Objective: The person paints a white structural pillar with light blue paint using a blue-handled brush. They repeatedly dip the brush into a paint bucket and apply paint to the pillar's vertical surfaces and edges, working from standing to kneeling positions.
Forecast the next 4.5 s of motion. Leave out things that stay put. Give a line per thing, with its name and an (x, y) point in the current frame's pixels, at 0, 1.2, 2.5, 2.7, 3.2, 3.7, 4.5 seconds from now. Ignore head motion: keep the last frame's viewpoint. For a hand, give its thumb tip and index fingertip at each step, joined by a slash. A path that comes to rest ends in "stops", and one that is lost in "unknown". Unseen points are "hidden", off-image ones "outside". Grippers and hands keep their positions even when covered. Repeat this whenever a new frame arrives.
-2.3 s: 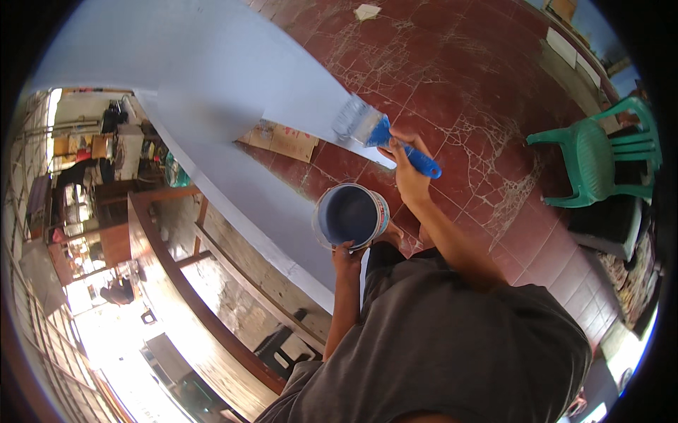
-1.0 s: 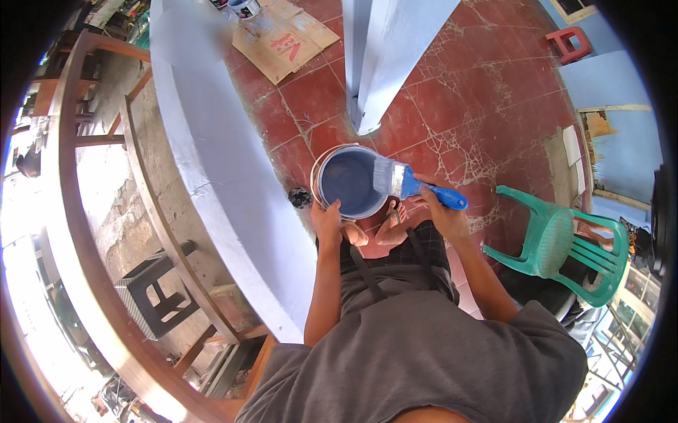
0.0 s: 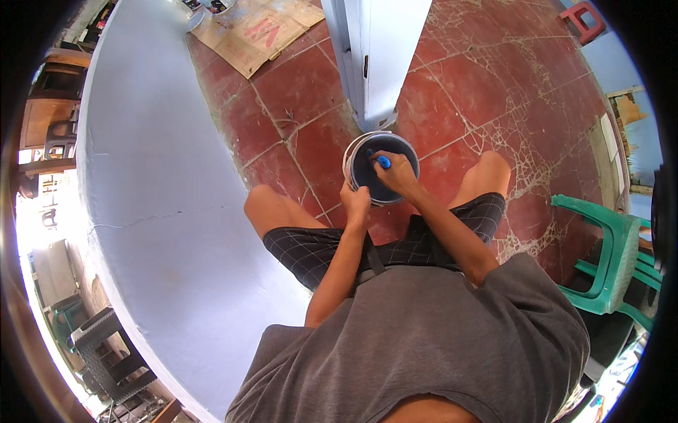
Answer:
blue-handled paintbrush: (378, 160) (415, 148) hidden hidden (444, 78) (465, 33) hidden
white bucket of blue paint: (381, 168) (359, 162) (347, 161) (342, 163) (342, 162) (348, 159) (339, 159)
left hand: (365, 188)/(359, 170) (353, 187)/(332, 168) (347, 187)/(333, 181) (342, 188)/(329, 183) (342, 186)/(329, 180) (348, 183)/(335, 176) (339, 184)/(324, 178)
right hand: (376, 163)/(374, 157) (430, 154)/(426, 144) unknown

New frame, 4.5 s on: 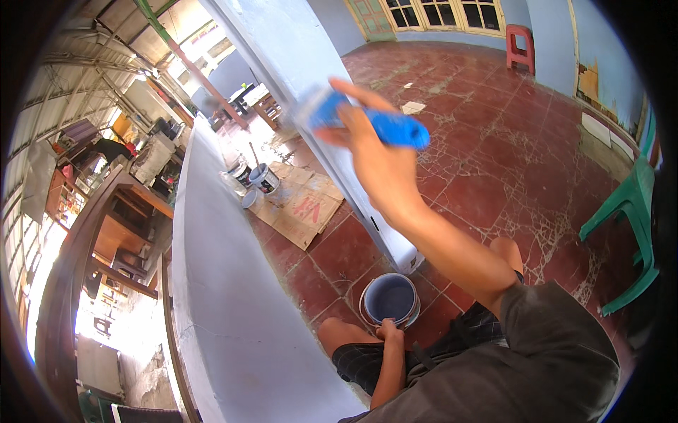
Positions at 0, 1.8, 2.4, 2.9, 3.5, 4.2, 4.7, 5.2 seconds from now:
blue-handled paintbrush: (344, 114) (347, 26) (428, 235) (415, 169) (426, 235) (424, 241) (434, 220) (427, 234)
right hand: (344, 107)/(333, 84) (357, 12)/(350, 9) (435, 228)/(431, 224) (428, 175)/(421, 160) (431, 233)/(428, 224) (431, 241)/(427, 232) (444, 219)/(438, 209) (435, 234)/(432, 225)

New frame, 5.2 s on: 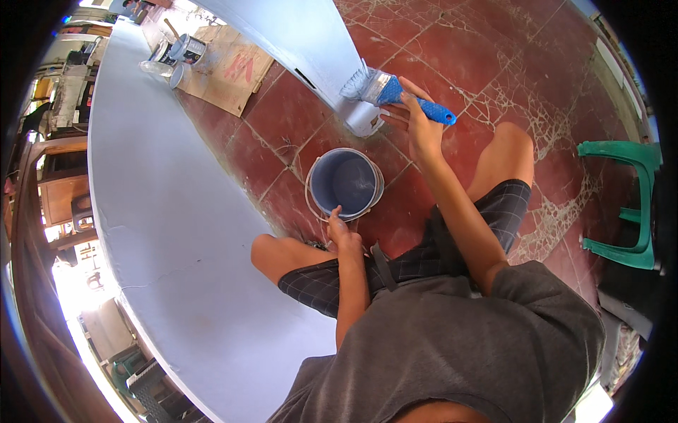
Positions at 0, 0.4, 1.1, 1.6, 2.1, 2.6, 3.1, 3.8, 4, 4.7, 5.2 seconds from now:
blue-handled paintbrush: (392, 92) (392, 109) (400, 75) (398, 104) (390, 154) (352, 161) (355, 163) (397, 87) (374, 122) (374, 65) (386, 129)
white bucket of blue paint: (345, 184) (345, 184) (345, 183) (345, 182) (361, 171) (358, 175) (350, 176) (338, 181) stops
left hand: (339, 205)/(338, 205) (336, 206)/(337, 205) (337, 205)/(338, 203) (333, 206)/(323, 201) (343, 192)/(330, 184) (343, 195)/(331, 187) (337, 199)/(326, 193) (326, 208)/(315, 205) stops
right hand: (405, 94)/(401, 81) (399, 107)/(397, 98) (411, 75)/(406, 59) (407, 102)/(402, 93) (393, 153)/(386, 144) (346, 165)/(344, 159) (352, 158)/(355, 156) (427, 104)/(417, 87) (392, 125)/(387, 118) (404, 74)/(400, 58) (396, 122)/(393, 116)

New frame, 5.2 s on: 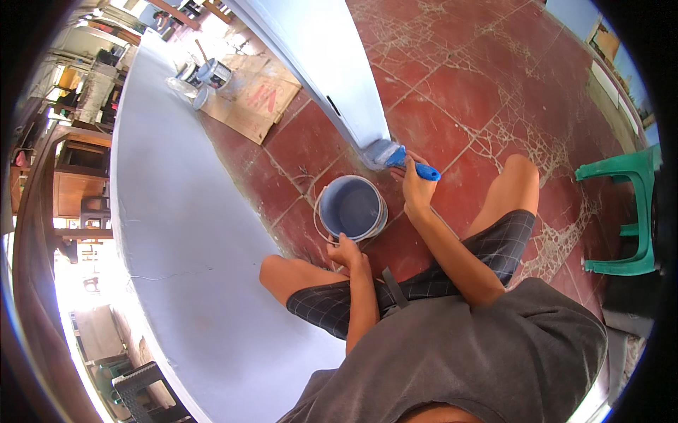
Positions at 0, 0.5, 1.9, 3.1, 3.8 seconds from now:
blue-handled paintbrush: (398, 159) (348, 24) (373, 99) hidden (400, 136)
left hand: (341, 232)/(333, 230) (340, 229)/(335, 228) (332, 223)/(332, 227) (328, 225)/(333, 233) (321, 234)/(325, 234)
right hand: (408, 152)/(405, 148) (364, 47)/(369, 11) (393, 104)/(386, 90) unknown

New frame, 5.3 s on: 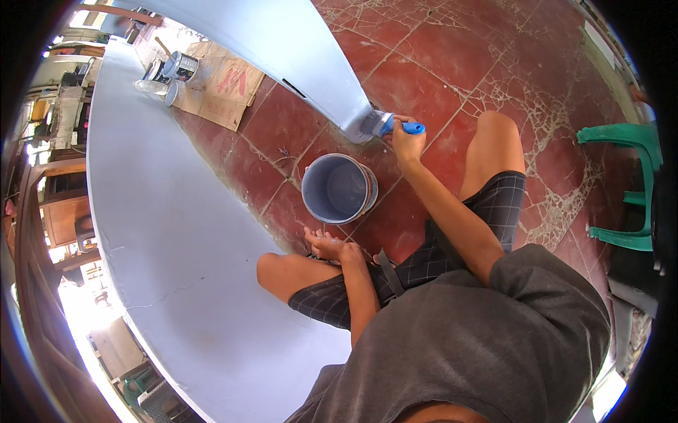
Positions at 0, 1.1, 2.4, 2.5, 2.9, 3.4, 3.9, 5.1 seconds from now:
blue-handled paintbrush: (389, 125) (385, 128) (399, 124) (390, 124) (385, 131) (375, 126) (376, 110) (371, 68)
left hand: (306, 231)/(307, 227) (307, 228)/(308, 223) (308, 230)/(309, 226) (308, 228)/(309, 222) (308, 223)/(311, 219) (326, 209)/(334, 208) (324, 211)/(332, 208) (317, 211)/(325, 207)
right hand: (395, 120)/(392, 119) (393, 126)/(390, 121) (394, 125)/(392, 117) (389, 128)/(387, 120) (390, 132)/(387, 124) (385, 123)/(378, 113) (394, 117)/(387, 107) (398, 73)/(390, 61)

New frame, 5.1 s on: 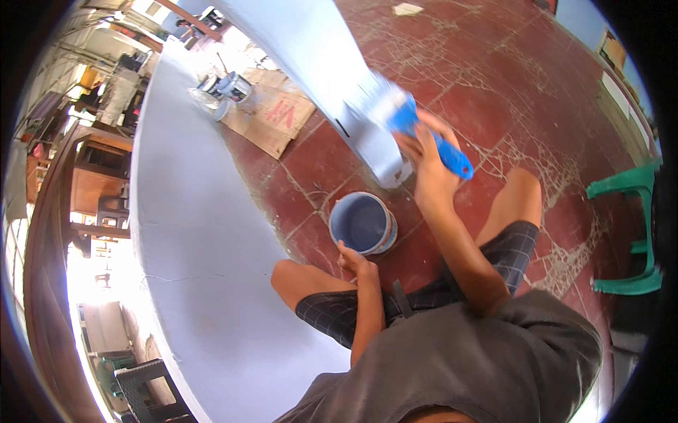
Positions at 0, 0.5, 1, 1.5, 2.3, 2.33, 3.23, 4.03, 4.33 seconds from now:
blue-handled paintbrush: (405, 119) (421, 185) (411, 168) (412, 151) (407, 189) (402, 187) (408, 174) (407, 194) (379, 212)
left hand: (340, 240)/(348, 239) (339, 239)/(345, 241) (334, 238)/(343, 235) (335, 237)/(345, 235) (338, 240)/(346, 243) (338, 240)/(346, 242) (337, 241)/(345, 244) (355, 230)/(353, 244) (361, 229)/(356, 240)
right hand: (424, 126)/(420, 115) (426, 183)/(424, 178) (424, 169)/(421, 157) (426, 156)/(423, 144) (410, 186)/(409, 180) (408, 185)/(408, 179) (413, 177)/(413, 172) (416, 201)/(414, 195) (386, 225)/(378, 219)

